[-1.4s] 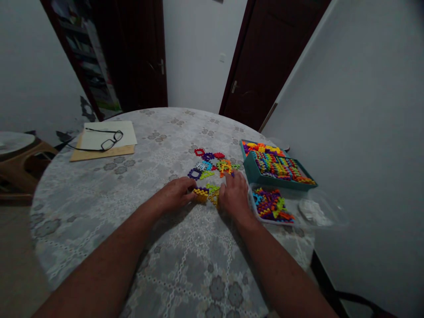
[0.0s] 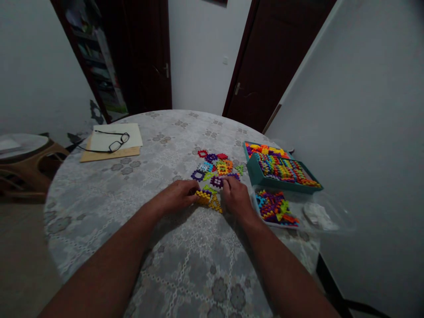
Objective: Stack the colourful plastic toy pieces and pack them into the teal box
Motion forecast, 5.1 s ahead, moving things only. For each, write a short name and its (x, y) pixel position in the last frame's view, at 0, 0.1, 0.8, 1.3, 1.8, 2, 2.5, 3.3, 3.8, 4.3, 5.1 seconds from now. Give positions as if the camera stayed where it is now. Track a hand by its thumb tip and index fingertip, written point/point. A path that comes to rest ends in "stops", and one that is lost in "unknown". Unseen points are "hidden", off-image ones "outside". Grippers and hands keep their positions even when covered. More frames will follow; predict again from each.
stack of yellow toy pieces: (203, 197) (204, 198) (201, 200) (201, 194) (201, 195) (201, 196) (202, 195) (198, 196) (198, 194) (202, 195) (305, 163)
purple square toy piece: (217, 182) (208, 188) (199, 193) (201, 189) (202, 190) (201, 191) (202, 191) hidden hidden hidden hidden
purple square toy piece: (234, 177) (234, 177) (234, 177) (229, 181) (225, 184) (230, 179) (225, 184) (199, 189) (199, 189) (201, 191) hidden
left hand: (197, 197)/(197, 197) (197, 197)/(196, 197) (195, 200)/(198, 195) (199, 196)/(199, 193) (200, 198)/(200, 194) (199, 199)/(200, 195) (198, 199)/(201, 195) (196, 199)/(201, 187) (197, 199)/(201, 192) (199, 200)/(205, 192) (202, 191)/(202, 186)
right hand: (224, 182)/(219, 183) (216, 186)/(211, 187) (208, 196)/(203, 198) (225, 182)/(224, 172) (225, 188)/(226, 185) (226, 189)/(226, 183) (227, 188)/(226, 183) (208, 192)/(204, 195) (204, 195)/(200, 190) (203, 200)/(201, 194) (307, 163)/(306, 159)

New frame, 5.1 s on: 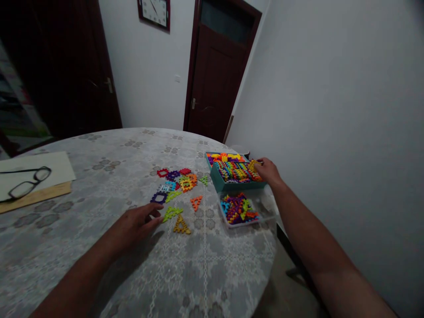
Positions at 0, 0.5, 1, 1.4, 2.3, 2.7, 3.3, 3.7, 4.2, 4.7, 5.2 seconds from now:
stack of yellow toy pieces: (254, 165) (259, 176) (257, 177) (256, 177) (259, 179) stops
yellow triangle toy piece: (181, 226) (181, 226) (181, 226) (181, 226) (179, 222) (179, 220) (172, 223) (173, 223) (165, 219) (167, 216) (169, 218)
lime green triangle toy piece: (172, 213) (172, 213) (172, 213) (172, 213) (172, 213) (171, 216) (169, 220) (166, 222) (158, 216) (163, 214) (165, 216)
left hand: (164, 218)/(165, 211) (163, 218)/(164, 212) (163, 220)/(164, 213) (163, 221)/(165, 215) (159, 219)/(160, 211) (165, 224)/(165, 219) (162, 224)/(165, 224) (162, 224)/(167, 224) (155, 221)/(160, 219) (163, 224)/(163, 222) (161, 223)/(165, 220)
right hand: (255, 165)/(255, 162) (262, 177)/(255, 172) (262, 180)/(251, 170) (258, 180)/(250, 168) (175, 241)/(167, 238) (182, 222)/(176, 222) (180, 223)/(175, 220) (182, 220)/(177, 217) (173, 214)/(167, 211) (170, 217)/(164, 213) (193, 206)/(192, 201)

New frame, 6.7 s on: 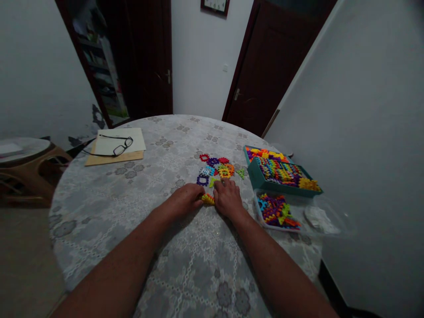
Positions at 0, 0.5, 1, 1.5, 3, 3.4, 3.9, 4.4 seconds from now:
yellow triangle toy piece: (208, 200) (209, 201) (207, 201) (209, 201) (209, 201) (210, 202) (209, 201) (225, 191)
lime green triangle toy piece: (214, 182) (219, 193) (208, 196) hidden hidden hidden hidden hidden
lime green triangle toy piece: (241, 172) (241, 172) (241, 172) (241, 172) (210, 198) hidden hidden hidden
left hand: (201, 202)/(202, 201) (202, 204)/(203, 202) (200, 203)/(205, 192) (203, 204)/(203, 201) (204, 204)/(204, 201) (204, 205)/(206, 200) (206, 205)/(207, 201) (206, 204)/(208, 195)
right hand: (215, 191)/(215, 185) (221, 196)/(218, 190) (215, 197)/(207, 192) (230, 186)/(226, 177) (219, 202)/(212, 199) (217, 198)/(211, 193) (210, 204)/(209, 196) (227, 196)/(228, 190)

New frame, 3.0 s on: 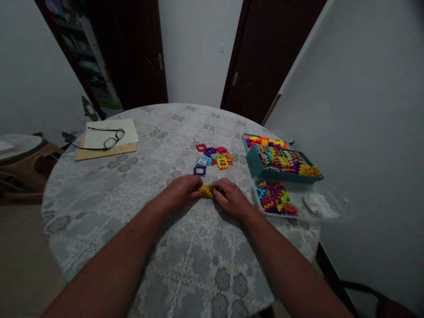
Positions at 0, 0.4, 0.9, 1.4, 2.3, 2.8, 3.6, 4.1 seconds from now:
yellow triangle toy piece: (206, 192) (207, 192) (207, 191) (223, 181) (283, 199) (281, 207) (287, 209) (287, 209)
left hand: (201, 194)/(201, 192) (202, 195)/(203, 191) (203, 195)/(204, 192) (203, 194)/(205, 186) (204, 193)/(204, 188) (204, 194)/(205, 190) (196, 169)/(196, 157) (209, 150)/(206, 143)
right hand: (216, 192)/(209, 189) (214, 188)/(208, 183) (207, 194)/(206, 186) (225, 186)/(226, 179) (289, 202)/(283, 192) (293, 206)/(281, 194) (191, 228)/(187, 207) (192, 218)/(190, 208)

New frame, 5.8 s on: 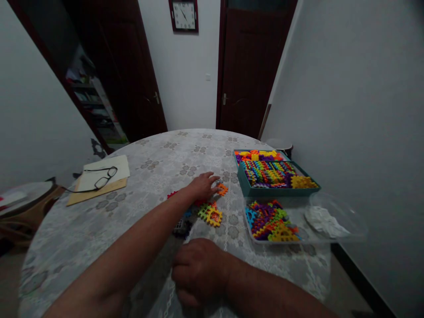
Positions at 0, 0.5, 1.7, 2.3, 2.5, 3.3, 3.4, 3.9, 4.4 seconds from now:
yellow round gear toy piece: (214, 216) (214, 216) (211, 218) (200, 217) (196, 224) (192, 230) (192, 230) (175, 225) (175, 236)
white gear toy piece: (189, 189) (189, 189) (189, 189) (189, 189) (189, 220) (190, 222) (191, 224) (178, 224) (178, 233)
left hand: (219, 189)/(219, 180) (219, 213)/(217, 208) (192, 229)/(193, 217) (188, 231)/(194, 213) (187, 230)/(191, 210) (184, 234)/(191, 222) (186, 234)/(192, 227) (175, 231)/(179, 225) (174, 237)/(179, 230)
right hand: (174, 297)/(185, 283) (172, 295)/(183, 284) (217, 215)/(215, 216) (209, 215)/(203, 213) (204, 221)/(198, 219) (200, 225)/(192, 221) (200, 225)/(194, 218) (200, 227)/(195, 222) (196, 241)/(192, 240)

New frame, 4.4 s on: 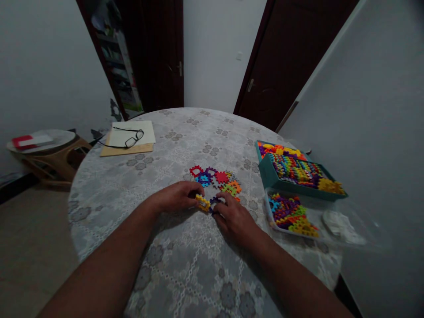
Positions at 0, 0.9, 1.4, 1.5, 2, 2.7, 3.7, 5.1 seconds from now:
yellow round gear toy piece: (203, 204) (209, 206) (214, 204) (213, 204) (216, 205) (214, 207) (217, 207) (216, 202)
lime green gear toy piece: (229, 190) (229, 190) (229, 190) (229, 190) (229, 188) (218, 201) (220, 203) hidden
left hand: (199, 205)/(202, 200) (204, 206)/(207, 202) (210, 204)/(217, 191) (211, 204)/(215, 197) (213, 207)/(217, 201) (209, 208)/(214, 199) (212, 209)/(216, 203) (215, 207)/(215, 200)
right hand: (217, 213)/(213, 212) (219, 210)/(220, 201) (224, 207)/(220, 205) (225, 207)/(219, 205) (230, 193)/(232, 190) (225, 204)/(220, 205) (233, 190)/(236, 188) (217, 209)/(214, 201)

